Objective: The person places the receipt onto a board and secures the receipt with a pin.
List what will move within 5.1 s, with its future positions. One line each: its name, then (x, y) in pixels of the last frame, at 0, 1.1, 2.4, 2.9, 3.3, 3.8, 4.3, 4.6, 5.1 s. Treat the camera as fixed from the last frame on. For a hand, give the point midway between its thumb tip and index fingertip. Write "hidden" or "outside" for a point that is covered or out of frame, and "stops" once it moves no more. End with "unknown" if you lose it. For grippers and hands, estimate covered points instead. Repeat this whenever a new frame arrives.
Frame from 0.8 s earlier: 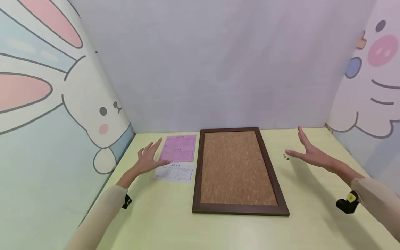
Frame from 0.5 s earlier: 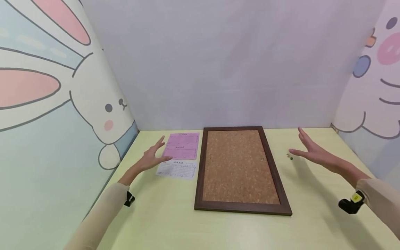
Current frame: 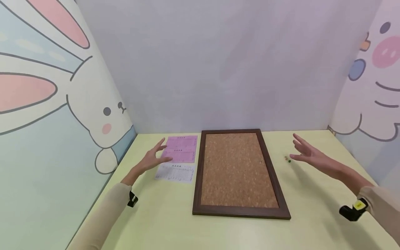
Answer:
pink receipt: (182, 142) (182, 142) (179, 140) (179, 140) (177, 140) (177, 137) (185, 135) (190, 135) (197, 133)
left hand: (167, 149) (164, 143) (162, 141) (163, 143) (159, 143) (158, 142) (165, 141) (169, 142) (177, 139)
right hand: (299, 147) (291, 154) (284, 153) (283, 154) (285, 155) (291, 157) (292, 158) (288, 157) (281, 157)

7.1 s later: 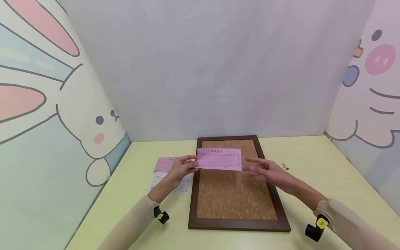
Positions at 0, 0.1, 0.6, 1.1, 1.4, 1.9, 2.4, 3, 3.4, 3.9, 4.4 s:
pink receipt: (219, 159) (219, 159) (223, 164) (226, 165) (228, 167) (231, 166) (231, 163) (233, 156) (231, 152) (231, 146) (231, 146)
left hand: (197, 162) (198, 163) (201, 166) (203, 167) (206, 168) (209, 169) (209, 167) (213, 161) (211, 157) (212, 151) (214, 151)
right hand: (250, 165) (250, 166) (246, 166) (247, 168) (249, 169) (253, 169) (253, 166) (258, 159) (255, 157) (253, 152) (253, 151)

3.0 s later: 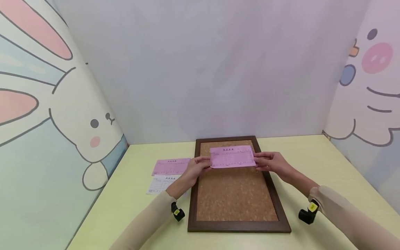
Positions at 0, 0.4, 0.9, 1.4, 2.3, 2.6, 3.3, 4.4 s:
pink receipt: (232, 157) (230, 153) (230, 147) (230, 147) (231, 147) (230, 147) (230, 149) (230, 151)
left hand: (212, 163) (210, 159) (211, 153) (212, 153) (214, 153) (215, 152) (213, 151) (208, 151)
right hand: (257, 159) (254, 157) (252, 152) (252, 151) (251, 149) (250, 150) (250, 151) (255, 154)

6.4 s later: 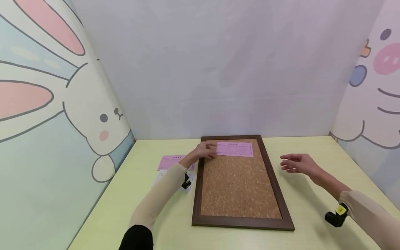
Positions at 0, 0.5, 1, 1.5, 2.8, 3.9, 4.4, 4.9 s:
white thumbtack: hidden (288, 164) (288, 164) (287, 164) (267, 148) (238, 143) stops
right hand: (286, 161) (296, 158) (297, 162) (292, 164) (270, 150) (241, 144) stops

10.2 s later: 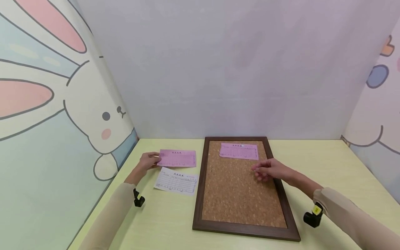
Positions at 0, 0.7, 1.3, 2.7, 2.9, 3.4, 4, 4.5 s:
pink receipt: (177, 158) (186, 151) (204, 158) (225, 169) (226, 167) stops
left hand: (158, 158) (167, 154) (184, 160) (206, 168) (208, 167) (208, 168) (209, 170) (211, 170)
right hand: (257, 172) (254, 172) (245, 172) (246, 171) (247, 170) (249, 169) (251, 171) (280, 161)

